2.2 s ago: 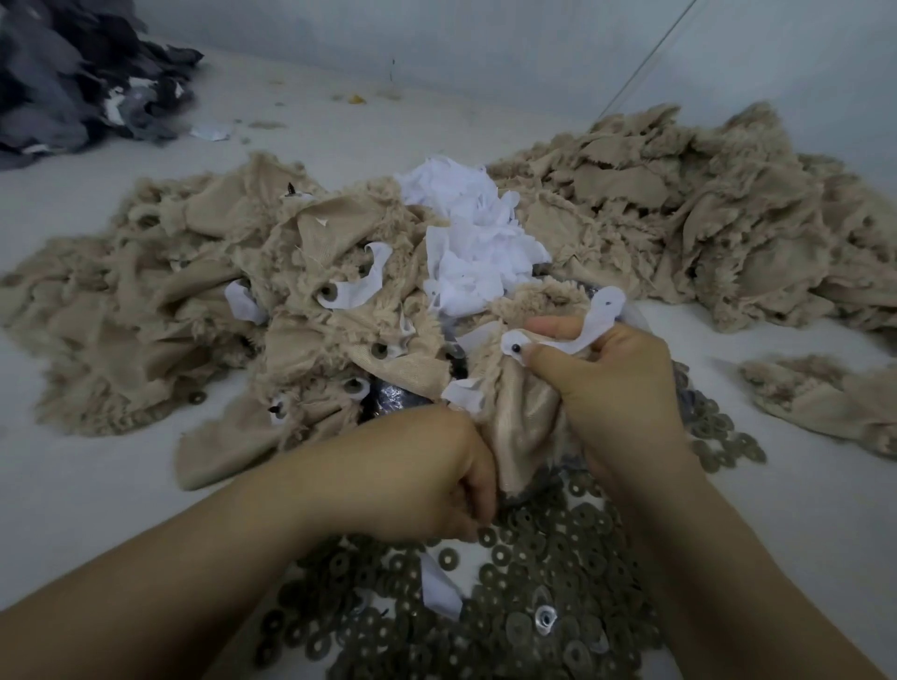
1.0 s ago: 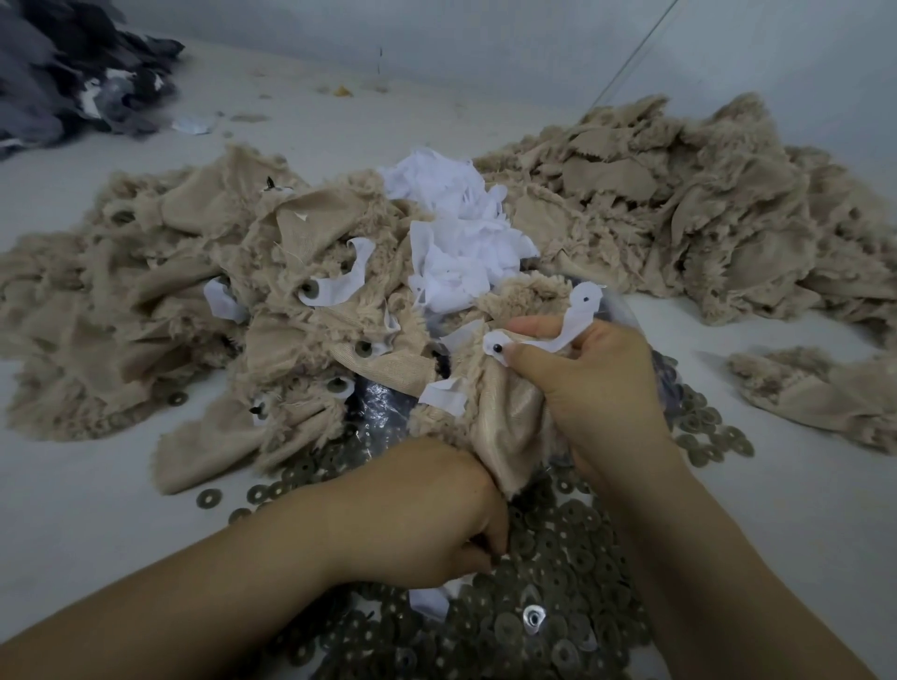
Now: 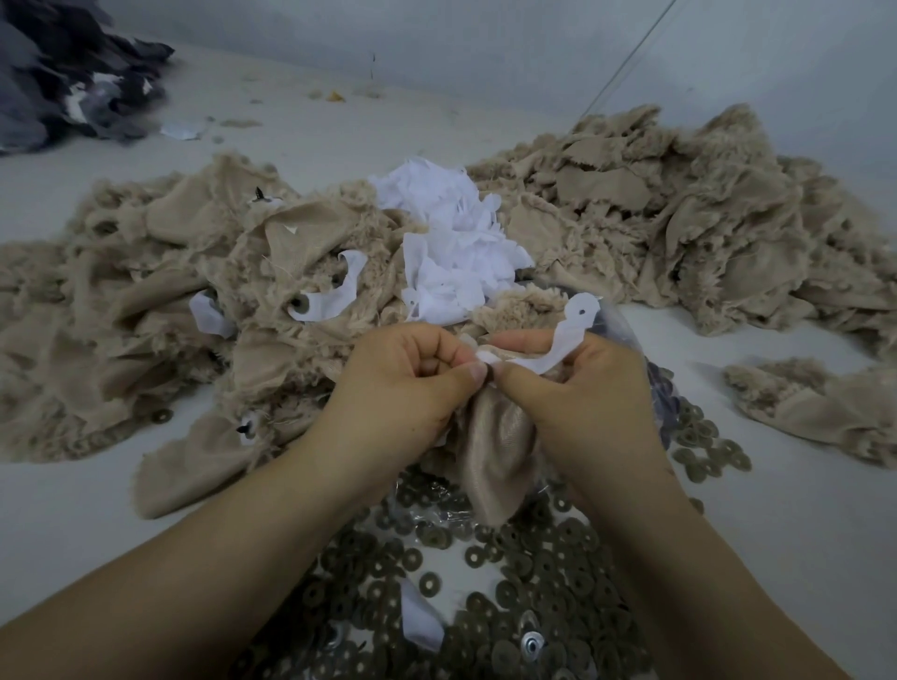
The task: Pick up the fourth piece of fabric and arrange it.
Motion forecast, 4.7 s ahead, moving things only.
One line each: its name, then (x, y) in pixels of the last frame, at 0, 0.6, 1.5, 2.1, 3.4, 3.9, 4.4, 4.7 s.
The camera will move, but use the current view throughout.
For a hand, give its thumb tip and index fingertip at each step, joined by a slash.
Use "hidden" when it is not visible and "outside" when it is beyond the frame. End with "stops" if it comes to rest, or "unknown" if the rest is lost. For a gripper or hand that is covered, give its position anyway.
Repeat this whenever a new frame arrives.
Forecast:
beige furry fabric piece: (496, 442) (500, 447) (483, 448) (489, 442) (481, 455) (499, 441) (480, 446) (473, 445)
white fabric strip with holes: (555, 352) (555, 353) (543, 351) (521, 389) (525, 477) (523, 508) (463, 529) (441, 523)
white fabric scrap: hidden hidden hidden (451, 346) (464, 379) (301, 633) stops
metal washer: (481, 359) hidden hidden (460, 407) (488, 433) hidden hidden hidden
left hand: (477, 364)/(477, 381) (479, 368)/(487, 352) (481, 371)/(480, 366) (467, 353)/(465, 371) (442, 390)/(445, 403) (486, 477)/(461, 501) (456, 372)/(458, 389) (463, 357)/(439, 399)
right hand: (491, 361)/(493, 344) (495, 354)/(487, 350) (486, 353)/(471, 337) (517, 343)/(498, 375) (496, 371)/(490, 371) (492, 381)/(488, 358) (478, 364)/(446, 370) (473, 373)/(505, 351)

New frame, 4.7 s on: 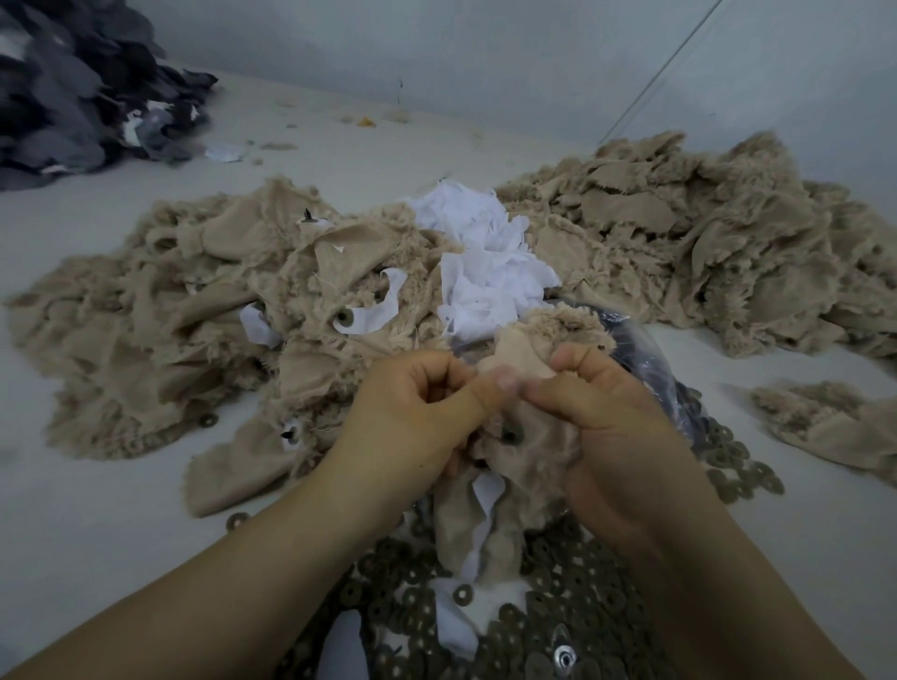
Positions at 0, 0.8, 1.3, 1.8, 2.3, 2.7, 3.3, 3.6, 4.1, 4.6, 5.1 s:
beige furry fabric piece: (512, 456) (500, 452) (499, 454) (521, 435) (504, 434) (528, 401) (503, 421) (500, 421) (489, 425) (481, 445) (493, 446)
white fabric strip with holes: (481, 530) (436, 534) (435, 540) (477, 469) (455, 469) (500, 428) (479, 416) (492, 421) (472, 469) (427, 524) (432, 510)
left hand: (504, 370)/(477, 411) (468, 368)/(466, 397) (460, 382)/(466, 410) (463, 505)/(433, 486) (497, 491)/(470, 508) (493, 426)/(509, 450) (483, 400)/(442, 411) (482, 406)/(449, 393) (465, 390)/(465, 410) (454, 385)/(460, 411) (478, 424)/(465, 422)
right hand: (510, 387)/(542, 366) (485, 388)/(457, 378) (482, 389)/(450, 389) (538, 352)/(494, 354) (515, 375)/(492, 366) (496, 387)/(485, 427) (491, 395)/(472, 391) (501, 386)/(475, 370) (495, 386)/(455, 381) (485, 385)/(447, 384) (505, 377)/(460, 386)

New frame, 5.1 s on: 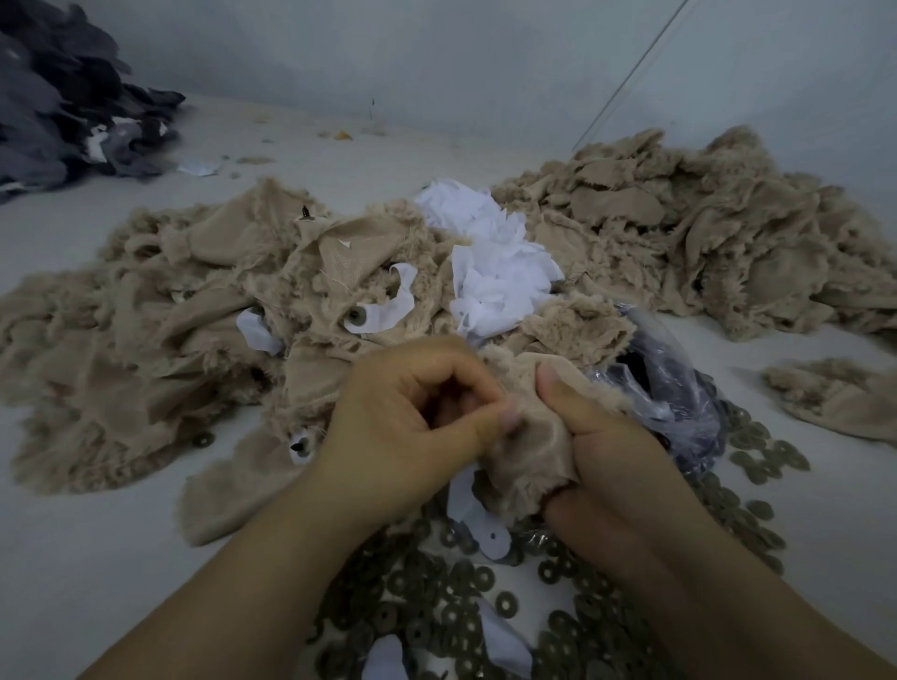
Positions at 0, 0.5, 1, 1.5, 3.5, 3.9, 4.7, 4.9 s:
beige furry fabric piece: (530, 437) (533, 434) (545, 428) (551, 390) (510, 414) (524, 418) (541, 411) (541, 412)
white fabric strip with holes: (471, 513) (485, 514) (507, 450) (511, 425) (474, 399) (482, 405) (493, 411) (493, 418)
left hand: (519, 412)/(504, 411) (467, 501)/(480, 483) (526, 464)/(518, 463) (518, 386)/(520, 431) (485, 377)/(472, 386) (491, 387)/(481, 391) (508, 390)/(489, 399) (506, 393)/(487, 400)
right hand: (531, 365)/(480, 380) (541, 365)/(497, 372) (547, 360)/(502, 369) (538, 380)/(505, 395) (536, 433)/(543, 420) (510, 410)/(503, 390) (501, 404)/(517, 413) (514, 394)/(525, 401)

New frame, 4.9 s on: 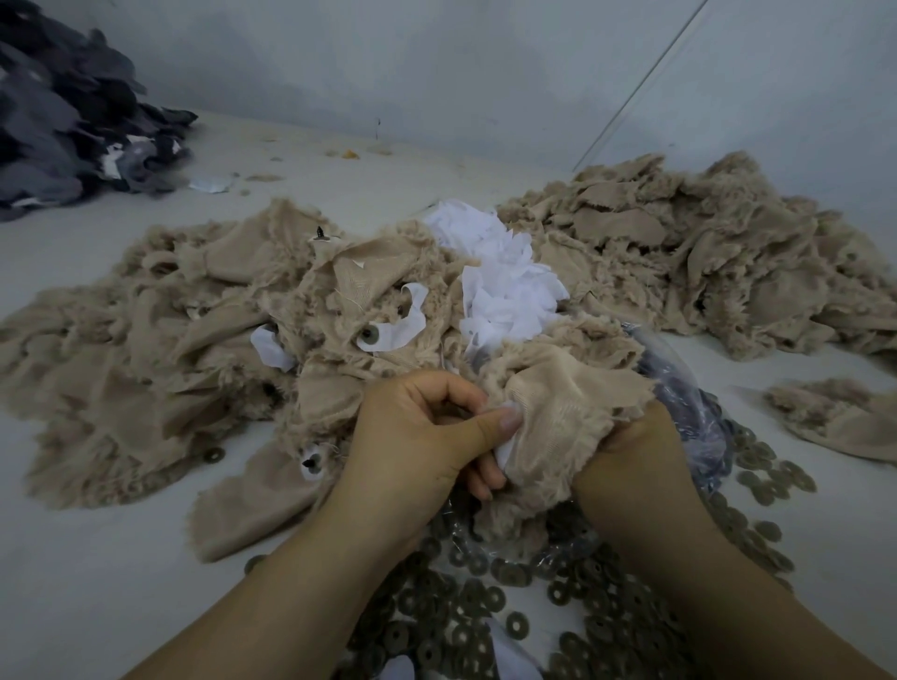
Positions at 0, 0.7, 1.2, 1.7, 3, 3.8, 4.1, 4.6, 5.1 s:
beige furry fabric piece: (552, 432) (544, 450) (545, 444) (542, 430) (535, 435) (550, 429) (541, 433) (538, 449) (543, 450)
left hand: (518, 412)/(499, 419) (511, 406)/(515, 405) (507, 413)/(509, 408) (503, 405)/(505, 398) (495, 408)/(503, 413) (503, 416)/(512, 419) (505, 413)/(511, 417) (501, 411)/(512, 410) (486, 402)/(510, 401)
right hand: (525, 413)/(537, 421) (540, 394)/(526, 394) (543, 393)/(548, 366) (522, 414)/(533, 392) (515, 423)/(498, 401) (518, 409)/(548, 415) (511, 424)/(513, 402) (526, 419)/(527, 388) (541, 407)/(527, 417)

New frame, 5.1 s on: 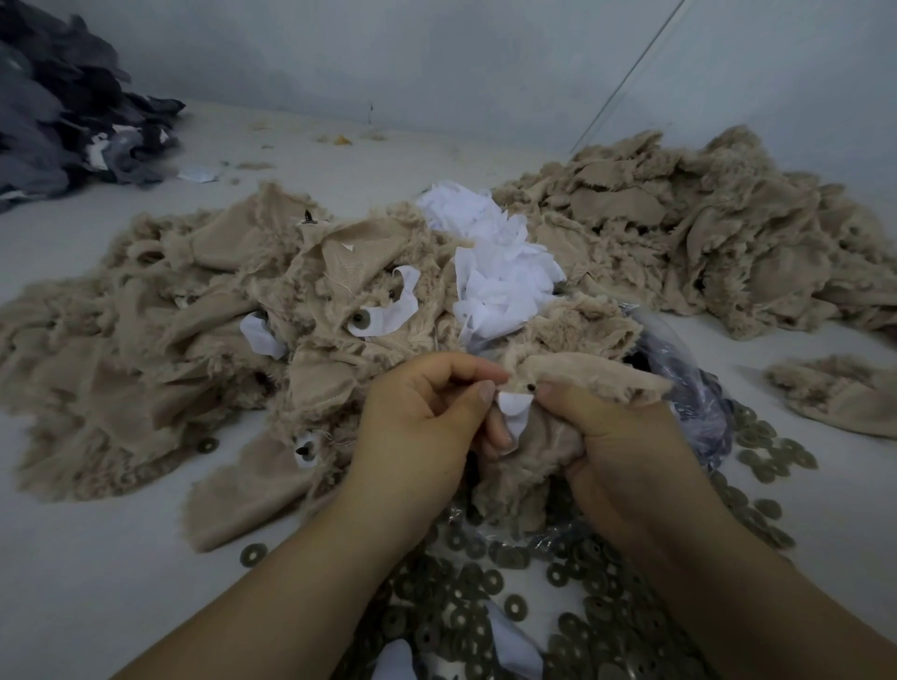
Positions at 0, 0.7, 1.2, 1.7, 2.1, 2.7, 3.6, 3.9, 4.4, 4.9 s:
beige furry fabric piece: (540, 432) (543, 433) (547, 432) (546, 412) (540, 429) (540, 439) (527, 438) (528, 440) stops
white fabric strip with holes: (513, 415) (518, 423) (513, 446) (507, 427) (504, 440) (502, 441) (490, 414) (493, 418) (499, 425) (504, 432)
left hand: (480, 385)/(505, 383) (516, 406)/(526, 393) (529, 405)/(532, 405) (513, 390)/(514, 404) (493, 389)/(499, 404) (502, 387)/(505, 402) (485, 373)/(499, 351) unknown
right hand: (538, 389)/(522, 400) (531, 387)/(529, 404) (535, 390)/(533, 395) (513, 396)/(524, 391) (507, 389)/(508, 391) (517, 388)/(516, 405) (566, 435)/(583, 453) (542, 566)/(534, 553) (552, 546)/(530, 525) (587, 439)/(601, 454)

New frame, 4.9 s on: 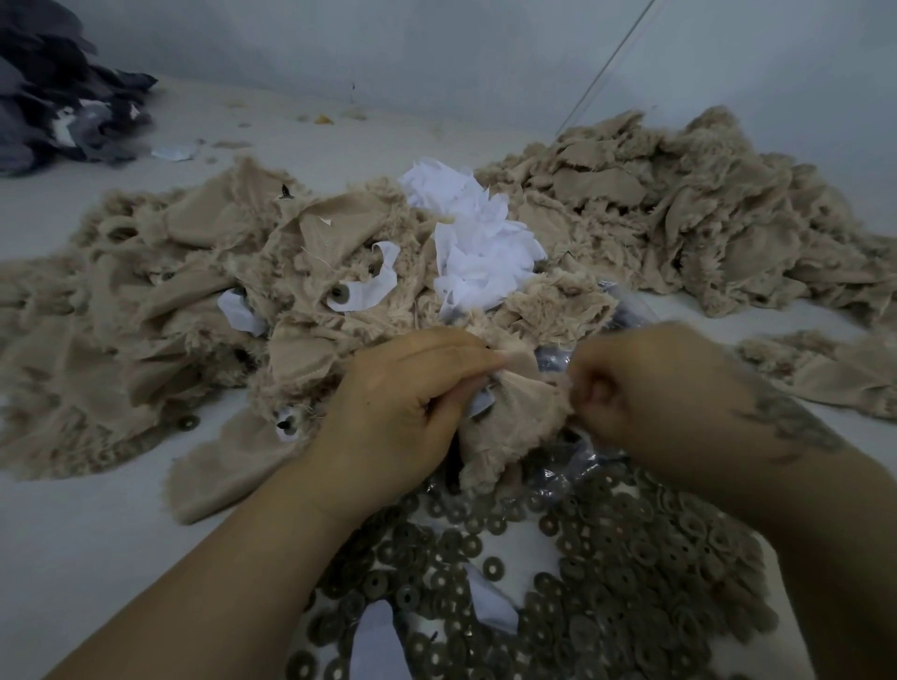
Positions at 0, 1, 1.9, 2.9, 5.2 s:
beige furry fabric piece: (507, 414) (498, 428) (497, 404) (370, 227) hidden
white fabric strip with holes: (481, 402) (482, 408) (472, 370) hidden hidden
metal washer: (572, 393) (478, 363) hidden hidden hidden
left hand: (476, 356)/(493, 338) (487, 363)/(482, 342) (462, 329)/(480, 319) (409, 287)/(394, 255) (641, 210)/(677, 216)
right hand: (562, 410)/(574, 423) (486, 364)/(481, 321) (465, 369)/(477, 299) (512, 364)/(504, 296) (631, 279)/(651, 288)

